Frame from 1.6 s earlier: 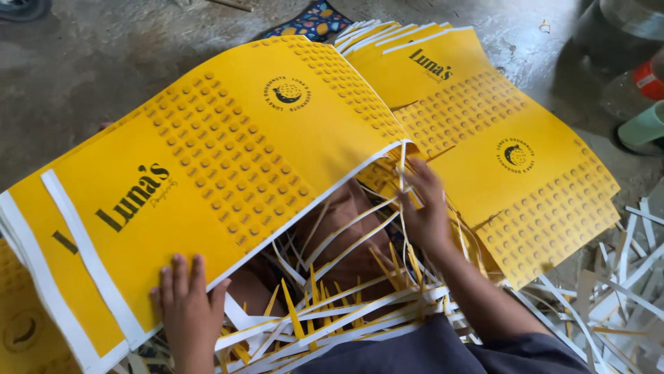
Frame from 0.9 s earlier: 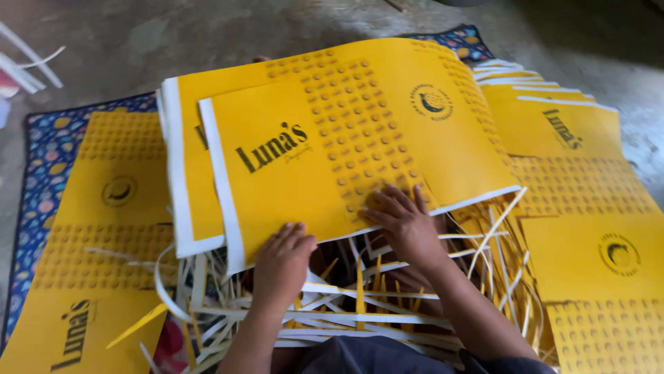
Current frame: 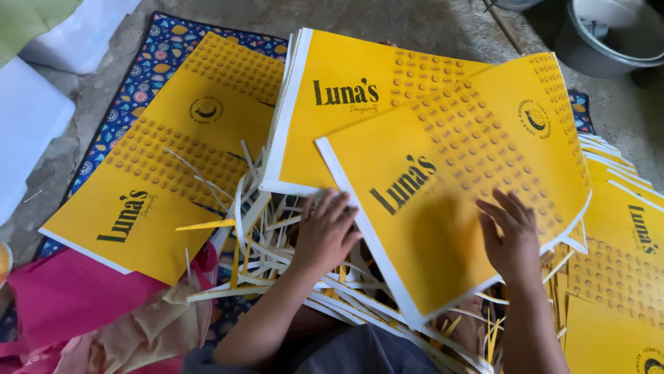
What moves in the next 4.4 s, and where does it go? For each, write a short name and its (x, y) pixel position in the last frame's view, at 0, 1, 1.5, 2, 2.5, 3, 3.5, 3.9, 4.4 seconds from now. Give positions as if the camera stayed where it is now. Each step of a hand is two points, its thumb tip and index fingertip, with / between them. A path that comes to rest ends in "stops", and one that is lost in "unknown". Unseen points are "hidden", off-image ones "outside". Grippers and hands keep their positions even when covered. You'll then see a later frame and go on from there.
yellow Luna's printed box sheets: (472, 177) (475, 187) (488, 189) (498, 190) (499, 185) (488, 185) stops
white paper edge strip: (368, 234) (382, 252) (379, 240) (374, 223) (348, 216) (353, 164) (344, 173) stops
left hand: (363, 234)/(358, 210) (342, 211)/(349, 219) (377, 231)/(372, 246) (382, 245)/(372, 253) (371, 247)/(366, 253) (339, 218)/(336, 214) (335, 223)/(328, 216) (334, 225)/(329, 216) (333, 226)/(330, 221)
right hand: (484, 218)/(478, 204) (424, 186)/(430, 165) (423, 171)/(431, 153) (426, 160)/(434, 145) (429, 152)/(438, 138) (450, 177)/(451, 161) (440, 176)/(439, 156) (441, 171)/(439, 154) (442, 169)/(440, 153)

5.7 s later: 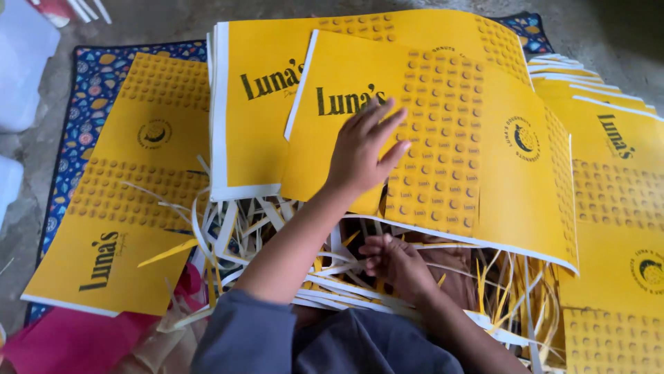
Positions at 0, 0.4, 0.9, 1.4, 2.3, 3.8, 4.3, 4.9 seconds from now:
yellow Luna's printed box sheets: (441, 140) (443, 149) (446, 150) (444, 153) (411, 152) (340, 146) (314, 151) (305, 151)
long white paper edge strip: (477, 242) (486, 250) (481, 248) (472, 250) (461, 255) (459, 262) (448, 261) (422, 276)
left hand: (406, 145)/(406, 116) (416, 150)/(408, 121) (412, 156)/(406, 122) (412, 154)/(403, 123) (370, 157)/(365, 123) (450, 162)/(443, 123) (410, 164)/(406, 128) (396, 137)/(379, 102)
right hand: (386, 235)/(367, 239) (396, 226)/(392, 238) (451, 237)/(439, 247) (459, 246)/(454, 255) (516, 255)/(504, 263) (429, 261)/(420, 266) (492, 261)/(468, 259) (428, 264)/(419, 268)

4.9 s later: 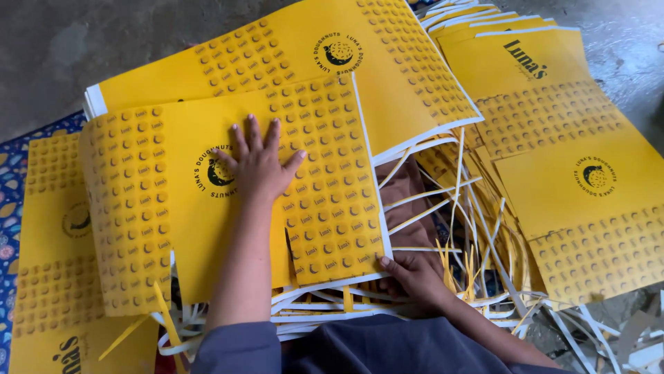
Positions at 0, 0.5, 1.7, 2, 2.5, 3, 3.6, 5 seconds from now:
yellow Luna's printed box sheets: (213, 197) (207, 197) (206, 191) (200, 191) (203, 190) (203, 186) (198, 189) (197, 187)
long white paper edge strip: (382, 272) (401, 259) (378, 233) (374, 242) (372, 215) (373, 213) (389, 233) (399, 212)
left hand: (301, 149)/(274, 118) (301, 153)/(277, 123) (305, 166)/(286, 133) (307, 174)/(289, 136) (307, 174)/(291, 140) (307, 174)/(291, 139) (308, 181)/(294, 144) (308, 181)/(295, 146)
right hand: (382, 258)/(377, 265) (398, 267)/(395, 282) (372, 238)/(379, 263) (371, 251)/(378, 275) (360, 199)/(358, 220) (373, 204)/(368, 223) (375, 216)/(378, 228) (393, 181)/(389, 191)

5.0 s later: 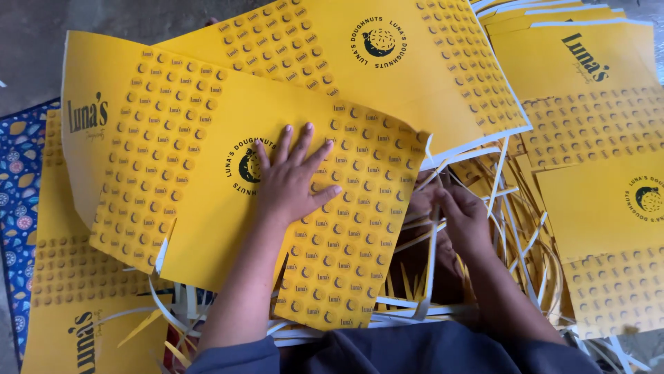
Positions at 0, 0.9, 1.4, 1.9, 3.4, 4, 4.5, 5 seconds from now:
yellow Luna's printed box sheets: (223, 182) (223, 177) (226, 191) (276, 206) (655, 165) (636, 162) (596, 134) (596, 134)
long white paper edge strip: (435, 223) (450, 230) hidden hidden hidden hidden hidden hidden
left hand: (342, 184)/(330, 143) (341, 183)/(331, 141) (338, 160)/(320, 123) (404, 202)/(404, 152) (371, 180)/(363, 145) (378, 183)/(366, 147) (377, 189)/(365, 151) (276, 228)/(255, 195)
right hand: (432, 189)/(427, 199) (466, 181)/(460, 185) (406, 247)/(410, 228) (477, 248)/(476, 240) (562, 253)/(592, 241) (555, 250)/(584, 240) (554, 252)/(583, 240) (568, 218)/(579, 202)

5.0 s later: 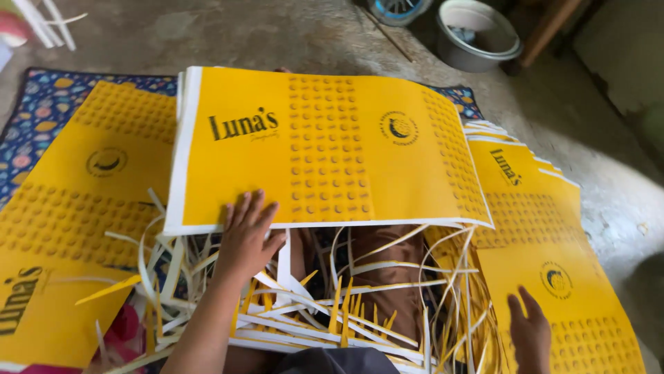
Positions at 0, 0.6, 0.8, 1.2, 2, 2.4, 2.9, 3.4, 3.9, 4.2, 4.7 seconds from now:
yellow Luna's printed box sheets: (330, 149) (330, 149) (330, 149) (330, 149) (324, 144) (327, 152) (353, 196) (344, 167) (364, 167) (366, 174) (368, 175)
white paper edge strip: (182, 151) (182, 151) (182, 151) (182, 151) (169, 149) (170, 164) (206, 207) (247, 248) (288, 244) (296, 251) (294, 250)
left hand: (285, 234)/(278, 202) (281, 229)/(274, 206) (279, 227)/(271, 201) (281, 227)/(275, 205) (273, 223)/(255, 209) (122, 250)/(94, 209) (203, 243)/(186, 204) (235, 255)/(219, 233) (243, 215)/(227, 195) (256, 201)/(232, 176) (252, 194)/(236, 173)
right hand: (508, 299)/(518, 289) (333, 203)/(334, 183) (336, 205)/(336, 182) (335, 206)/(335, 182) (353, 218)/(339, 208) (367, 234)/(358, 226) (381, 268)/(376, 256) (428, 218)/(405, 203) (324, 196)/(322, 170) stops

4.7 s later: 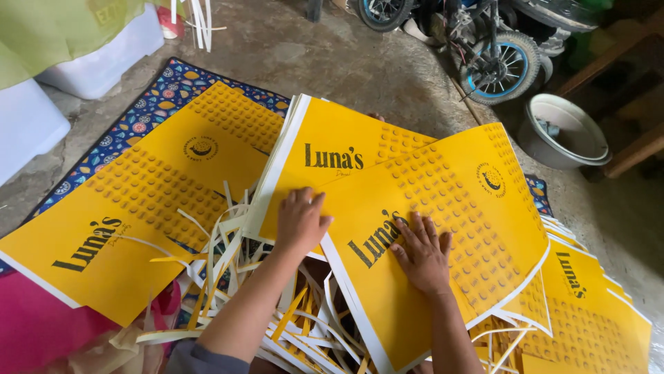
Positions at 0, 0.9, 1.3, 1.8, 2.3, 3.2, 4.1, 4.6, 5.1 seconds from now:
yellow Luna's printed box sheets: (438, 237) (439, 236) (439, 236) (441, 235) (448, 236) (454, 236) stops
white paper edge strip: (345, 286) (345, 280) (344, 282) (347, 277) (345, 262) (344, 248) stops
left hand: (329, 220)/(322, 197) (317, 202)/(316, 214) (311, 204)/(315, 215) (302, 194)/(305, 199) (341, 221)/(329, 210) (343, 233)/(337, 218) (350, 244)/(334, 220) (355, 267)/(347, 240) (348, 262)/(344, 237)
right hand: (391, 246)/(398, 221) (391, 245)/(398, 220) (391, 244)/(397, 221) (393, 235)/(401, 215) (395, 227)/(404, 210) (396, 220)/(408, 206) (399, 215)/(411, 202) stops

